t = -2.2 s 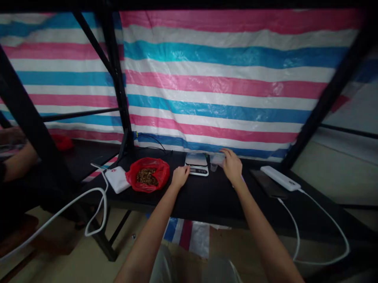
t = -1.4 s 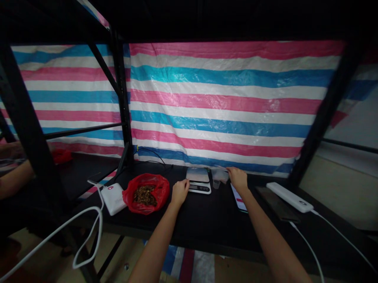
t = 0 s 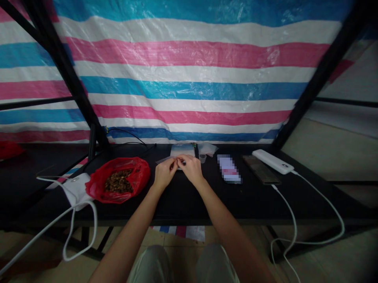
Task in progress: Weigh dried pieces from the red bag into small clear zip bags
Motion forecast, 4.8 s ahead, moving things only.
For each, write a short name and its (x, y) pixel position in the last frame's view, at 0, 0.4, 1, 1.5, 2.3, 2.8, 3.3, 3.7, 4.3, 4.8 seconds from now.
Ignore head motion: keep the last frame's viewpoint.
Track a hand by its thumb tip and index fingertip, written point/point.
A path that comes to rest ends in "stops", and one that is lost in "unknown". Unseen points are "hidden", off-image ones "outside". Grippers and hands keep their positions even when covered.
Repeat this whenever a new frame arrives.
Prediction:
small clear zip bag: (169, 160) (173, 157) (178, 161) (177, 162) (177, 161) (177, 159) (177, 150) (181, 150) stops
small clear plastic cup: (203, 158) (203, 158) (203, 158) (203, 158) (203, 158) (203, 158) (203, 158) (203, 158) (199, 160) (124, 165)
left hand: (176, 162)/(176, 166) (174, 160)/(173, 164) (177, 166)/(180, 157) (183, 167)/(177, 152) (182, 166)/(176, 155) (180, 164)/(176, 154) (177, 160)/(169, 148) (174, 159)/(170, 150) (150, 181)/(151, 171) (116, 212)/(99, 202)
right hand: (178, 160)/(176, 159) (177, 160)/(174, 158) (181, 159)/(179, 158) (178, 159)/(179, 156) (177, 159)/(176, 159) (176, 158)/(176, 159) (183, 145)/(184, 145) (198, 139)/(200, 140) (201, 159)/(205, 158) (134, 164)/(127, 156)

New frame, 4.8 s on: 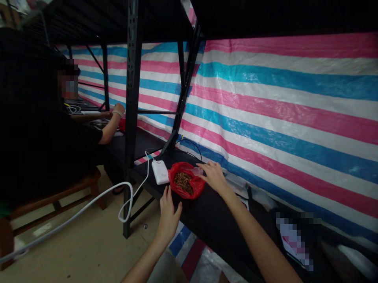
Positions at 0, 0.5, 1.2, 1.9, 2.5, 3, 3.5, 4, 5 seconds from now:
small clear zip bag: (236, 183) (236, 183) (236, 183) (236, 183) (244, 184) (239, 185) (238, 184) (236, 186) (233, 185)
small clear plastic cup: (198, 171) (192, 173) (188, 175) (203, 172) (259, 194) (260, 195) (261, 195) (251, 187) (241, 187)
left hand: (179, 201)/(170, 187) (187, 193)/(174, 182) (187, 189)/(179, 177) (193, 208)/(191, 194) (248, 193)/(251, 181) (248, 190)/(249, 182) (246, 192)/(247, 182) (236, 194)/(238, 183) (235, 193)/(236, 186)
right hand: (201, 174)/(198, 166) (193, 179)/(191, 176) (189, 178)/(185, 172) (202, 176)/(202, 169) (255, 192)/(261, 190) (256, 191)/(259, 190) (255, 192)/(261, 191) (248, 188)/(250, 183) (238, 190)/(239, 183)

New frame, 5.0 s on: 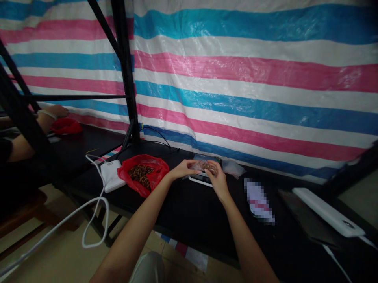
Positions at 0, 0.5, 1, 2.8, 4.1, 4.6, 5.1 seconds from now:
small clear zip bag: (200, 166) (200, 166) (202, 166) (199, 165) (199, 165) (199, 165) (211, 163)
small clear plastic cup: (207, 166) (209, 166) (211, 166) (149, 176) (152, 174) (206, 163) (239, 167)
left hand: (201, 174)/(204, 165) (204, 172)/(207, 167) (204, 171)/(206, 168) (138, 183)/(128, 173) (129, 180)/(134, 176) (137, 184)/(122, 176) (218, 167)/(215, 156)
right hand: (205, 169)/(207, 162) (207, 168)/(211, 157) (209, 167)/(208, 160) (152, 181)/(149, 174) (152, 178)/(151, 168) (204, 166)/(210, 159) (238, 165)/(241, 162)

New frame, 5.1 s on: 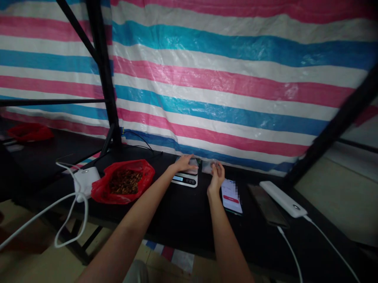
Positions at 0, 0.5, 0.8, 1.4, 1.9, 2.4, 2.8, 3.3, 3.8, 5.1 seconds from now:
small clear zip bag: (191, 164) (187, 165) (187, 169) (185, 169) (186, 166) stops
small clear plastic cup: (215, 167) (207, 163) (199, 163) (195, 163) (204, 164) (207, 166) (191, 165) (138, 173) (138, 177) (143, 169)
red plastic bag of dried pieces: (124, 182) (124, 182) (124, 182) (124, 182) (124, 182) (124, 182) (124, 182) (130, 181) stops
left hand: (197, 168)/(195, 157) (192, 161)/(195, 157) (190, 166)/(194, 162) (191, 168)/(193, 163) (191, 158)/(194, 155) (193, 160)/(192, 144) (116, 170)/(110, 158) (111, 177)/(116, 172) (120, 169)/(123, 166) (115, 157)/(115, 155)
right hand: (214, 165)/(218, 162) (208, 165)/(211, 160) (200, 165)/(204, 160) (196, 166)/(200, 160) (209, 165)/(213, 158) (212, 165)/(212, 164) (190, 165)/(196, 161) (143, 176)/(134, 175) (141, 182)/(134, 178) (144, 172)/(147, 164)

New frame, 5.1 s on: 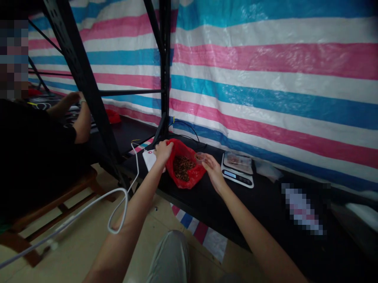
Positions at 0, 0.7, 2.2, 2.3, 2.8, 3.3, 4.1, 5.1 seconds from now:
small clear plastic cup: (200, 158) (273, 163) (251, 168) (249, 168) (246, 169) (262, 160) (260, 157) (256, 158)
left hand: (174, 143)/(173, 141) (232, 162)/(234, 156) (240, 158)/(241, 157) (241, 159)/(242, 158) (239, 159)/(242, 157) (247, 167)/(242, 150) (250, 159)/(248, 152) (252, 163)/(250, 160)
right hand: (202, 161)/(203, 154) (276, 163)/(274, 157) (250, 166)/(245, 159) (248, 167)/(243, 159) (246, 166)/(241, 159) (270, 160)/(261, 157) (268, 159)/(265, 156) (260, 160)/(261, 153)

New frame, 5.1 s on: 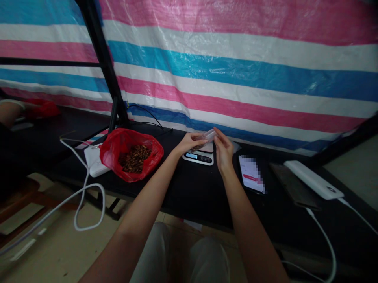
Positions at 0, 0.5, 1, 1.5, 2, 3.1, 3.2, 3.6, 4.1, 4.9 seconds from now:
small clear plastic cup: (211, 135) (216, 135) (223, 137) (194, 145) (143, 151) (144, 145) (150, 142) (209, 132) (219, 135) (220, 134)
left hand: (208, 141)/(208, 139) (208, 140)/(206, 132) (197, 129)/(195, 122) (137, 193)/(143, 189) (131, 177)/(119, 171) (127, 166)/(120, 162) (125, 166)/(120, 163) (116, 170)/(117, 159) (148, 158)/(130, 150) (207, 144)/(206, 135)
right hand: (215, 137)/(216, 129) (220, 137)/(223, 129) (227, 139)/(228, 134) (196, 149)/(197, 142) (145, 149)/(138, 151) (145, 148)/(148, 139) (150, 146)/(154, 137) (206, 135)/(213, 129) (217, 136)/(223, 130) (218, 133)/(222, 128)

